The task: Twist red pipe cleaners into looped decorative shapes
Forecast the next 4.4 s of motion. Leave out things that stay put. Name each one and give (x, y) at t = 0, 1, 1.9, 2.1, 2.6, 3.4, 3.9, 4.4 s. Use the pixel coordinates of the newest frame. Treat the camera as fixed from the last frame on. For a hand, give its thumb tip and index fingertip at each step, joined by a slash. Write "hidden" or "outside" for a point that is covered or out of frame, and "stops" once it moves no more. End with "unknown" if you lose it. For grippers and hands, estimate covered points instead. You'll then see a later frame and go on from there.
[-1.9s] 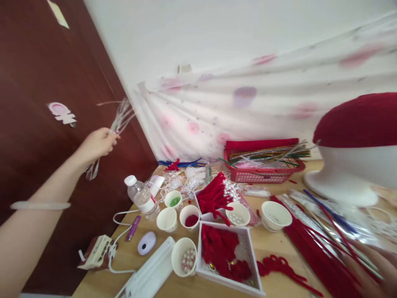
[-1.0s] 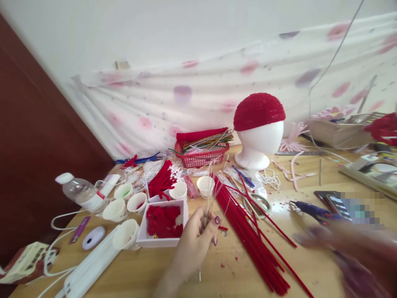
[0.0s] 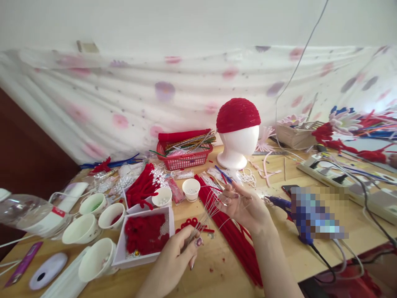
bundle of thin silver wires: (200, 225) (185, 230) (181, 228) (178, 212) (149, 200) (156, 200) (163, 207) (168, 210)
scissors with pale green handles: hidden hidden hidden (244, 191) (255, 178) (261, 202) (219, 219) (228, 217)
left hand: (203, 234)/(199, 249) (193, 240)/(188, 248) (188, 230)/(189, 242) (175, 232)/(176, 219) (130, 209)/(148, 196) (139, 209)/(155, 199) (141, 220)/(163, 208) (145, 219)/(165, 208)
right hand: (232, 180)/(232, 188) (220, 184)/(219, 181) (237, 199)/(241, 197) (248, 195)/(248, 190) (243, 180)/(243, 171) (241, 188)/(234, 177) (208, 216)/(204, 205) (216, 216)/(211, 201)

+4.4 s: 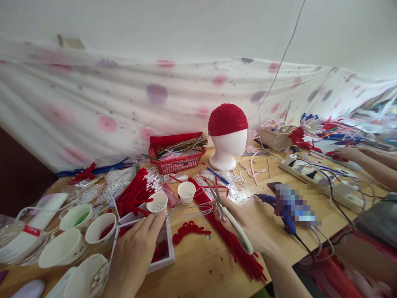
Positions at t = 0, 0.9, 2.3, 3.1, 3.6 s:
right hand: (217, 217)/(209, 203) (221, 212)/(214, 208) (219, 214)/(213, 213) (219, 222)/(215, 221) (215, 213)/(218, 217)

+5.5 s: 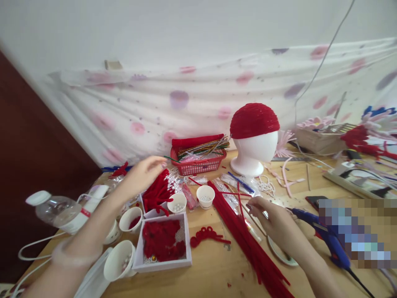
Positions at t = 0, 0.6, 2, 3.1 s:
short piece of silver wire: hidden (231, 290) outside (242, 296)
left hand: (166, 165)/(170, 165) (212, 295)/outside outside outside
right hand: (251, 206)/(248, 211) (238, 279)/outside (248, 294)/outside (245, 286)/(239, 293)

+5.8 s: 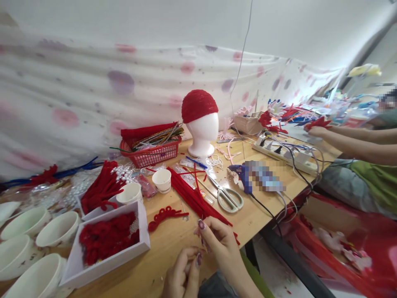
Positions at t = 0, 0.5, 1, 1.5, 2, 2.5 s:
short piece of silver wire: (201, 240) (200, 238) (185, 209) (189, 193) (184, 186) (187, 197)
right hand: (198, 221)/(197, 239) (202, 216)/(197, 230) (186, 191)/(188, 195) (190, 182)/(195, 187) (188, 179)/(190, 188) (197, 187)/(196, 195)

